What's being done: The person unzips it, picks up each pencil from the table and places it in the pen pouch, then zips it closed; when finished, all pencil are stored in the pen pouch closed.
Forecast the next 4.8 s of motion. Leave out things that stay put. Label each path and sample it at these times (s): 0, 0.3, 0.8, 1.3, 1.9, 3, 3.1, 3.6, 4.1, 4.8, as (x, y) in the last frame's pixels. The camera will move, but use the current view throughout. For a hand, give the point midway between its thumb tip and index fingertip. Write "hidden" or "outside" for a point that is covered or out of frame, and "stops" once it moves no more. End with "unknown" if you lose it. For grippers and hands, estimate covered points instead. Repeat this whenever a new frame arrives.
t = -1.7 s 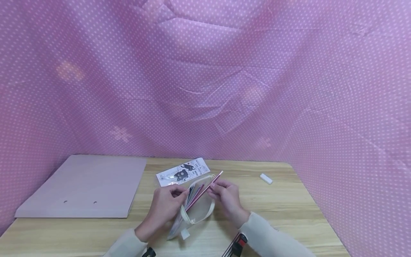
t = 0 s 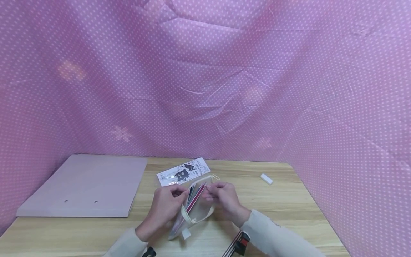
red striped pencil: (233, 243) (233, 243) (233, 243) (233, 243) (246, 223) (217, 230) (220, 221) (225, 189) (217, 175) (205, 189)
right hand: (204, 186) (216, 182) (220, 195) (218, 254) (219, 256) (211, 230) (211, 220) (223, 173) (225, 162) (212, 176)

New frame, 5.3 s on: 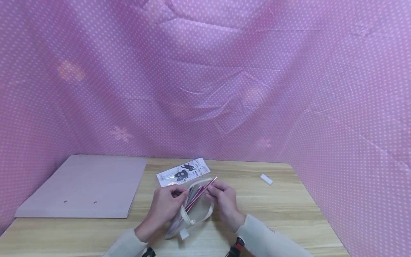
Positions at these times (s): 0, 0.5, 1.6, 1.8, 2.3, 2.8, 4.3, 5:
black striped pencil: (236, 247) (236, 247) (236, 247) (236, 247) (236, 247) (236, 247) (232, 242) (222, 191)
right hand: (205, 186) (199, 193) (229, 174) (232, 176) (218, 214) (219, 256) (216, 231) (225, 174)

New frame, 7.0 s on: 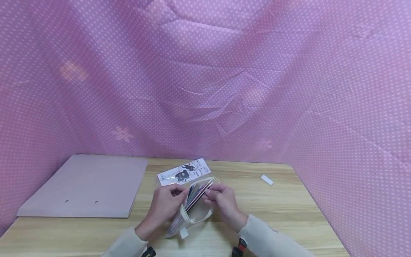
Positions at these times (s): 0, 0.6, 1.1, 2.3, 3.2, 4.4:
translucent mesh pen pouch: (191, 208) (192, 209) (194, 208) (197, 219) (197, 218) (196, 210)
left hand: (186, 191) (185, 190) (186, 192) (200, 178) (193, 176) (172, 171)
right hand: (204, 190) (203, 189) (212, 172) (202, 175) (202, 200) (219, 224)

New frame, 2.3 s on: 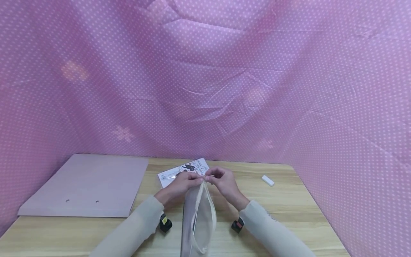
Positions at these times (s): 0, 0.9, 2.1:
translucent mesh pen pouch: (198, 220) (198, 219) (197, 210)
left hand: (201, 179) (194, 176) (173, 171)
right hand: (203, 176) (204, 201) (221, 225)

